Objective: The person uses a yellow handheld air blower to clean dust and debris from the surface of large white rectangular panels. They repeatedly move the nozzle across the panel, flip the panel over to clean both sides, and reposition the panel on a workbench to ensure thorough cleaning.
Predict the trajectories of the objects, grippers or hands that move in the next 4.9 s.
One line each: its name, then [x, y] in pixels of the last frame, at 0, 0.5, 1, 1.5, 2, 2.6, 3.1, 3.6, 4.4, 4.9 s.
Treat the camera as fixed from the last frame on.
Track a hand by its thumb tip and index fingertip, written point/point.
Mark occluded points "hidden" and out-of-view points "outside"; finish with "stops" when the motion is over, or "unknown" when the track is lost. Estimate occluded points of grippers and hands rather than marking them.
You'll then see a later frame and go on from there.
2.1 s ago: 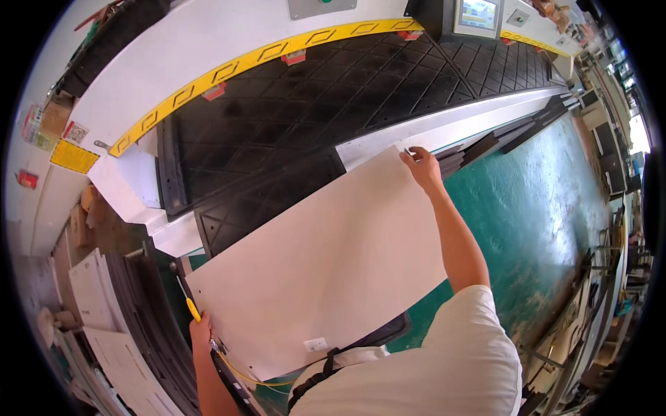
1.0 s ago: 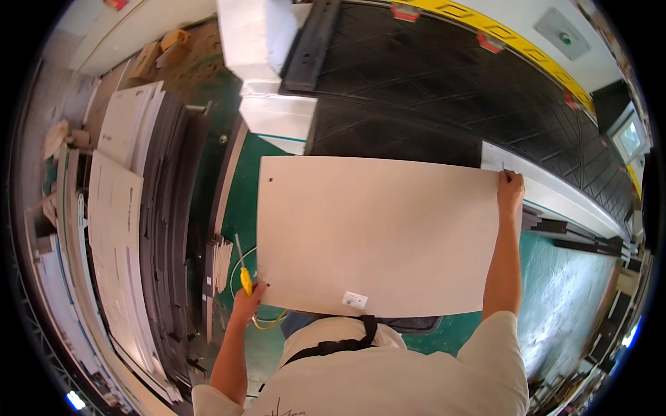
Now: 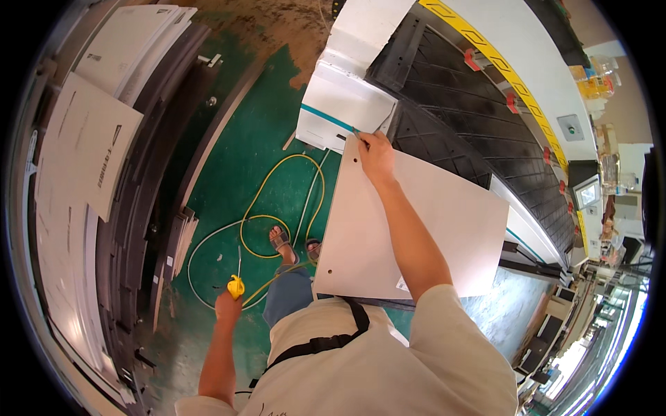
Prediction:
yellow air blow gun with hose: [235, 286] [282, 339] [295, 346] [327, 353] [364, 355] [395, 349] [440, 317] [448, 298] stops
small metal scraper blade: [360, 137] [321, 223] [313, 280] [411, 302] [392, 292] [488, 294] [485, 241] [496, 197] [492, 248] [479, 281]
left hand: [242, 293]/[234, 294] [293, 339]/[291, 342] [309, 344]/[307, 344] [338, 349]/[336, 347] [375, 352]/[373, 350] [407, 344]/[405, 344] [449, 311]/[442, 310] [458, 293]/[454, 297] stops
right hand: [361, 141]/[361, 136] [329, 229]/[321, 226] [325, 279]/[320, 279] [410, 294]/[407, 296] [399, 285]/[394, 287] [493, 289]/[489, 290] [490, 244]/[490, 243] [500, 198]/[499, 198] [492, 257]/[491, 256] [484, 280]/[484, 279]

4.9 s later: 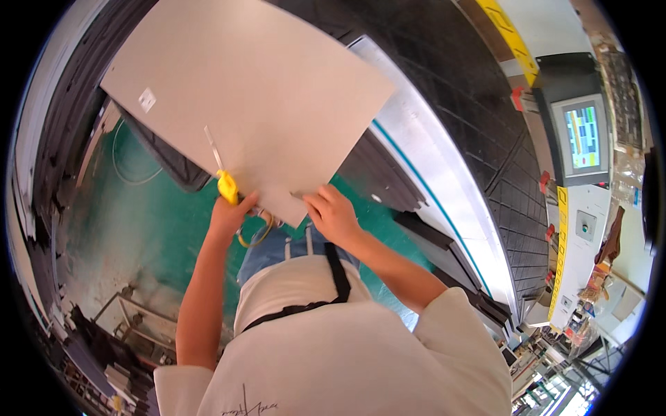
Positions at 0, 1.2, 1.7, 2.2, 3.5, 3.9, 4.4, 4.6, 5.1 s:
large white rectangular panel: [250, 94] [250, 94] [250, 94] [250, 94] [250, 94] [250, 94] [250, 94] [205, 117] [200, 111]
yellow air blow gun with hose: [227, 187] [147, 198] [96, 119] [175, 125] [320, 80] [412, 259] [409, 259] [430, 218] [253, 234]
small metal scraper blade: [299, 196] [262, 139] [285, 101] [572, 3] hidden hidden hidden hidden hidden
left hand: [256, 193]/[252, 198] [157, 214]/[151, 226] [101, 126]/[98, 145] [176, 138]/[175, 129] [187, 190]/[201, 197] [259, 203]/[270, 206] [266, 203]/[275, 198] [198, 233]/[205, 225] [127, 200]/[130, 192]
right hand: [313, 202]/[311, 199] [261, 147]/[265, 145] [286, 103]/[292, 104] [575, 16]/[578, 14] [312, 94]/[319, 108] [402, 275]/[403, 267] [399, 268]/[395, 259] [415, 220]/[415, 216] [250, 244]/[242, 228]

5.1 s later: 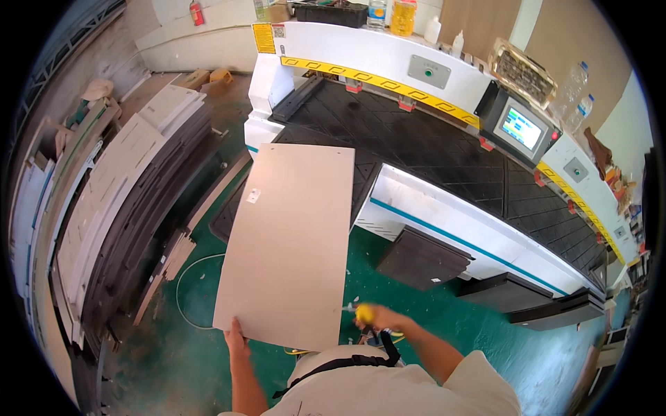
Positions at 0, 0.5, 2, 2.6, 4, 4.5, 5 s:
large white rectangular panel: [291, 244] [333, 199] [350, 149] [349, 149] [352, 156] stops
yellow air blow gun with hose: [364, 314] [364, 284] [435, 131] [424, 113] [437, 386] [421, 383] [425, 379]
left hand: [235, 318]/[233, 314] [263, 261]/[265, 262] [337, 223]/[325, 196] [335, 222]/[323, 196] [299, 367]/[301, 366] [296, 370]/[295, 366] [303, 361]/[304, 355]
right hand: [364, 322]/[354, 313] [358, 298]/[354, 296] [422, 143]/[425, 135] [413, 130]/[416, 124] [424, 387]/[418, 392] [415, 391]/[408, 390] [415, 387]/[410, 386]

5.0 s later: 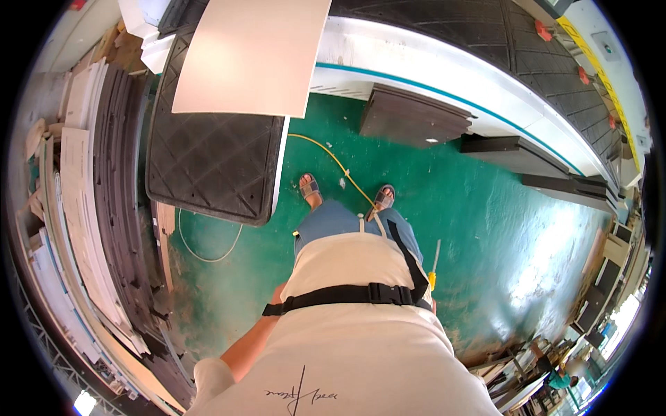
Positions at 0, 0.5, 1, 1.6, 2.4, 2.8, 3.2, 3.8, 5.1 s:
yellow air blow gun with hose: [432, 280] [436, 284] [446, 275] [438, 243] [461, 243] [445, 239] [458, 169] [444, 217] [481, 116]
left hand: [295, 288]/[296, 277] [289, 299]/[290, 291] [273, 294]/[274, 289] [304, 241]/[306, 234] [285, 232]/[297, 236] [264, 250]/[263, 262] [218, 162]/[212, 159] [290, 126]/[268, 104] [281, 131]/[256, 111]
right hand: [421, 291]/[416, 289] [421, 296]/[418, 293] [431, 289]/[429, 285] [430, 254]/[437, 255] [444, 251]/[443, 249] [436, 242]/[438, 250] [471, 181]/[440, 172] [456, 230]/[424, 231] [479, 123]/[470, 122]

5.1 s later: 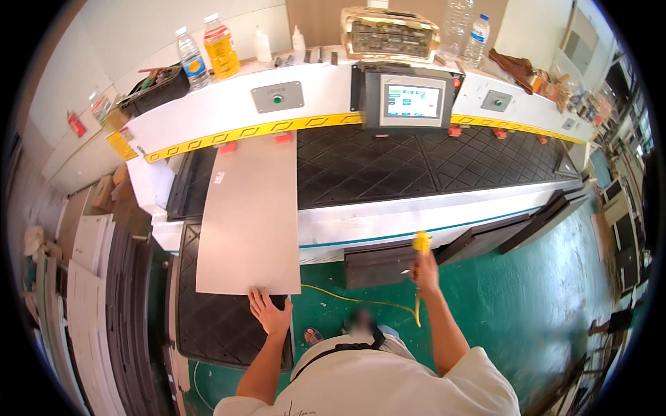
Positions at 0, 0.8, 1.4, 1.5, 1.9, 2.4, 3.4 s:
large white rectangular panel: [253, 213] [249, 214] [248, 263] [246, 276] [250, 318] stops
yellow air blow gun with hose: [421, 244] [399, 312] [360, 274] [371, 252] [349, 268] [278, 237] [339, 312]
left hand: [285, 302]/[263, 289] [298, 280]/[289, 251] [258, 373]/[245, 348] [257, 394]/[241, 370] outside/[237, 408] [278, 373]/[264, 355] [276, 373]/[263, 353]
right hand: [421, 250]/[416, 252] [409, 319]/[402, 324] [371, 279]/[368, 283] [376, 260]/[372, 261] [355, 276]/[354, 269] [280, 243]/[283, 242] [352, 314]/[353, 314]

